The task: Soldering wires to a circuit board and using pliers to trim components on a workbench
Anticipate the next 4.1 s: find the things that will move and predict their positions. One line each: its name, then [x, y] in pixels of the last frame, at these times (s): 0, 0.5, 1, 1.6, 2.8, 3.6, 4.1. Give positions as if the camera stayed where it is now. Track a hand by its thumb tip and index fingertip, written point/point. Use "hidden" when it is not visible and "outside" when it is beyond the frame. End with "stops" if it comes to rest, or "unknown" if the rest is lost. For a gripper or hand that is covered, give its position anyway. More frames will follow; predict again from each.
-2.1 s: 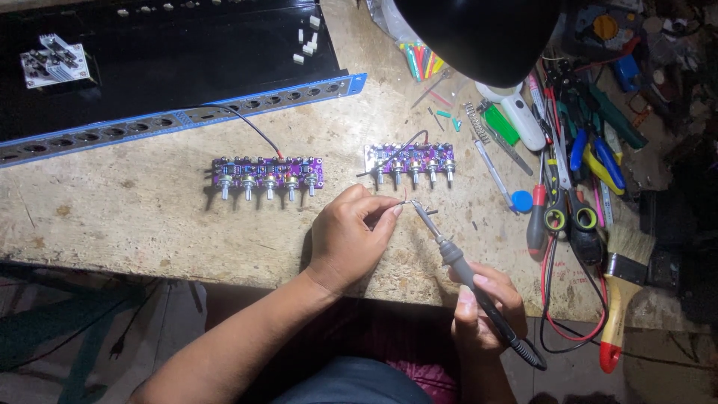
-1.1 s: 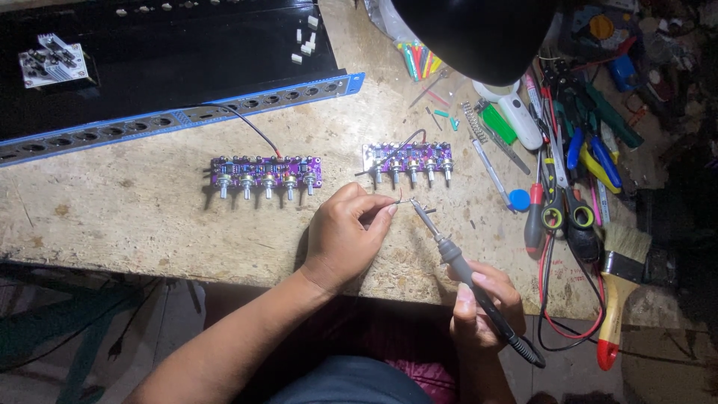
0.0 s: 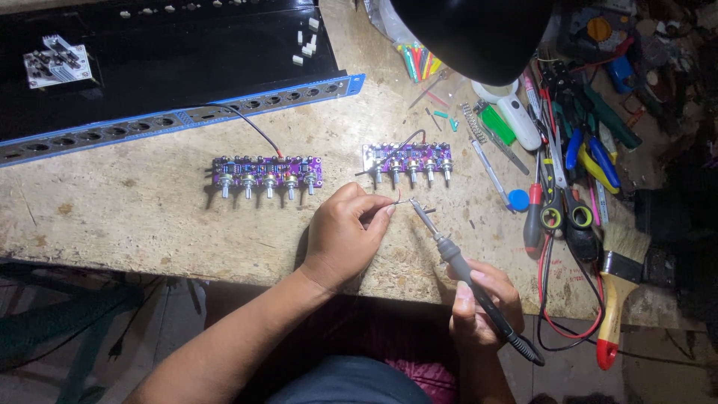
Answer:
gray and black soldering iron: [464, 274] [465, 274] [473, 273] outside hidden hidden hidden
thin black cable: [386, 204] [386, 204] [388, 203] [392, 201] [359, 210] [363, 213] [405, 227]
small dark heat-shrink tube: [433, 119] [433, 119] [433, 119] [433, 119] [433, 119] [439, 114] [482, 144]
left hand: [387, 208]/[392, 203] [389, 208]/[391, 202] [390, 208]/[392, 200] [392, 209]/[392, 198] [362, 219]/[362, 213] [364, 215]/[365, 212] [402, 230]/[401, 228]
right hand: [464, 286]/[474, 278] [463, 285]/[474, 278] [473, 286]/[482, 277] outside [645, 283]/[660, 282] [442, 126]/[443, 124] [481, 148]/[481, 143]

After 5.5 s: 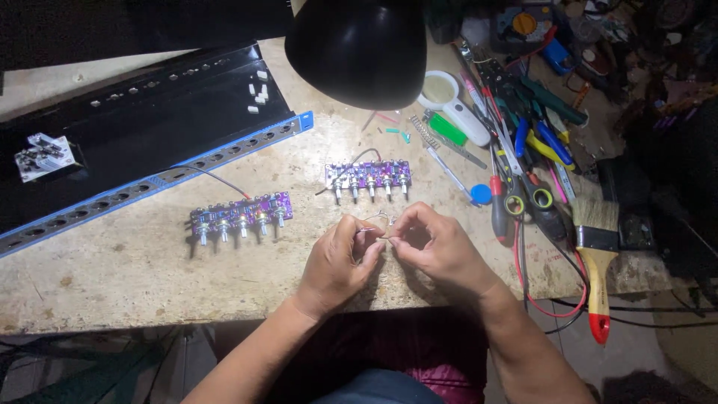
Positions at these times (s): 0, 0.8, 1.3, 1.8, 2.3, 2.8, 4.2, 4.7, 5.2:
thin black cable: [374, 236] [371, 237] [365, 231] [371, 225] [397, 222] [393, 226] [415, 192] [415, 189] [381, 173]
scissors with gray and yellow-green handles: [517, 175] [517, 175] [513, 174] [513, 267] [420, 261] [417, 258] [444, 222] [472, 223] [502, 169]
small dark heat-shrink tube: [385, 237] [383, 234] [377, 230] [382, 222] [412, 218] [411, 219] [425, 193] [426, 192] hidden
left hand: [385, 244]/[361, 246] [377, 240]/[364, 239] [369, 235]/[344, 236] [377, 226]/[346, 231] [406, 224]/[371, 223] [400, 234]/[366, 218] [424, 195]/[410, 190] [425, 194]/[401, 193] [401, 172]/[371, 172]
right hand: [396, 245]/[399, 232] [543, 213]/[548, 208] [520, 204]/[534, 177] [487, 305]/[480, 276] [414, 304]/[409, 274] [413, 299]/[405, 271] [449, 234]/[440, 251] [469, 246]/[470, 227] [494, 190]/[489, 182]

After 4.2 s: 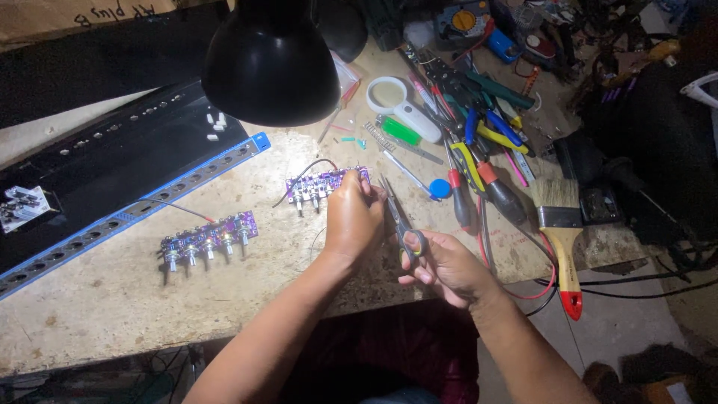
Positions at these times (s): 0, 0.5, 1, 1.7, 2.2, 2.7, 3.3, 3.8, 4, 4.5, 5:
thin black cable: [374, 196] [368, 194] [334, 182] [300, 152] [322, 156] [315, 159] stops
scissors with gray and yellow-green handles: [401, 222] [427, 220] [453, 165] [448, 159] stops
left hand: [384, 198]/[367, 195] [379, 197]/[354, 199] [353, 179]/[325, 183] [302, 151]/[293, 143] [327, 154]/[326, 144] [314, 147]/[316, 147] [316, 150]/[314, 152] [316, 151]/[312, 155] stops
right hand: [405, 233]/[401, 251] [424, 243]/[427, 224] [446, 186]/[442, 178] [335, 138]/[330, 139] [350, 137]/[348, 142] [350, 141]/[348, 146] stops

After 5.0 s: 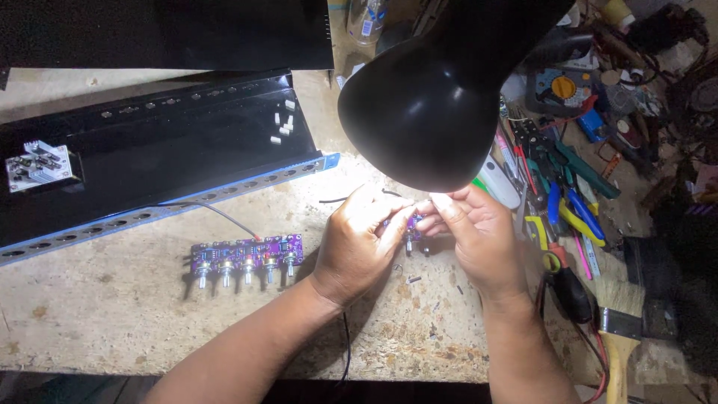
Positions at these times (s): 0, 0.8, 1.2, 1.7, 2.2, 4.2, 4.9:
thin black cable: [404, 208] [405, 210] [407, 210] [411, 216] [415, 219] [371, 276] [371, 279]
left hand: [416, 208]/[407, 209] [413, 211]/[407, 211] [414, 212]/[408, 211] [417, 218]/[415, 215] [422, 222]/[418, 216] [370, 279]/[368, 277] [370, 280]/[369, 279]
right hand: [438, 196]/[434, 199] [436, 197]/[429, 205] [434, 198]/[426, 210] [433, 214]/[447, 186] [431, 219]/[451, 175] outside [461, 359]/[467, 337]

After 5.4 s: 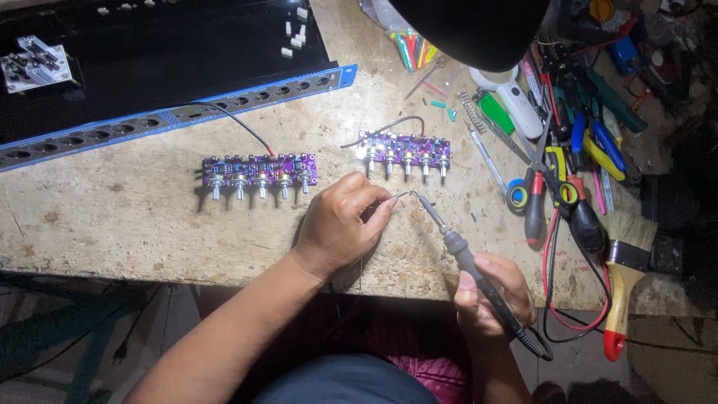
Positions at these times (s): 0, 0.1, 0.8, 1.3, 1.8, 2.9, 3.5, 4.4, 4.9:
gray and black soldering iron: [472, 267] [471, 268] [467, 268] [465, 267] [464, 268] [464, 269] [463, 269] [579, 272] outside
thin black cable: [389, 200] [389, 200] [389, 200] [388, 199] [388, 200] [385, 202] [384, 202] [395, 195] [395, 186]
left hand: [389, 200]/[388, 200] [389, 200]/[386, 200] [388, 201]/[386, 201] [389, 201]/[385, 202] [387, 201]/[385, 202] [385, 203]/[382, 205] [385, 202]/[382, 204] [398, 198]/[396, 194] [394, 199]/[401, 179]
right hand: [467, 279]/[481, 263] [461, 281]/[478, 263] [462, 274]/[470, 264] [457, 271]/[466, 263] [457, 273]/[467, 264] [457, 275]/[467, 266] [459, 277]/[467, 264] [582, 280]/[586, 269] outside

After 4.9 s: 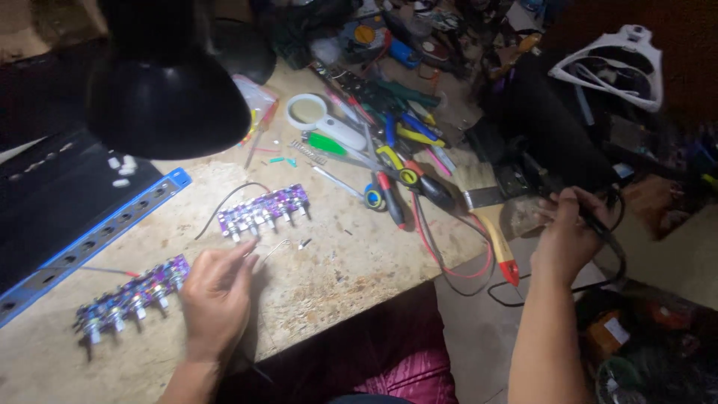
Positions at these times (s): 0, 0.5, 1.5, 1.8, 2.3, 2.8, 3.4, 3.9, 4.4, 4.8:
thin black cable: [249, 249] [245, 253] [251, 178] [243, 173] [245, 171] [248, 173] [251, 173] [250, 172] [253, 177] [254, 180]
green lighter: [325, 144] [325, 144] [314, 132] [309, 130] [285, 177] [286, 179] [288, 181] [288, 179] [331, 125] [328, 133]
left hand: [254, 260]/[251, 241] [253, 260]/[246, 241] [260, 175]/[264, 171] [250, 172]/[248, 165] [249, 172]/[247, 164] [255, 175]/[253, 165] [258, 177]/[255, 166] [257, 176]/[255, 165] [254, 176]/[263, 176] [256, 175]/[268, 179]
right hand: [570, 197]/[570, 197] [531, 166]/[527, 164] [315, 142]/[322, 132] [308, 130]/[297, 129] [281, 152]/[288, 192] [279, 157]/[286, 194] [279, 156]/[285, 193] [279, 153]/[284, 191] [309, 124]/[322, 128] [323, 139]/[322, 113]

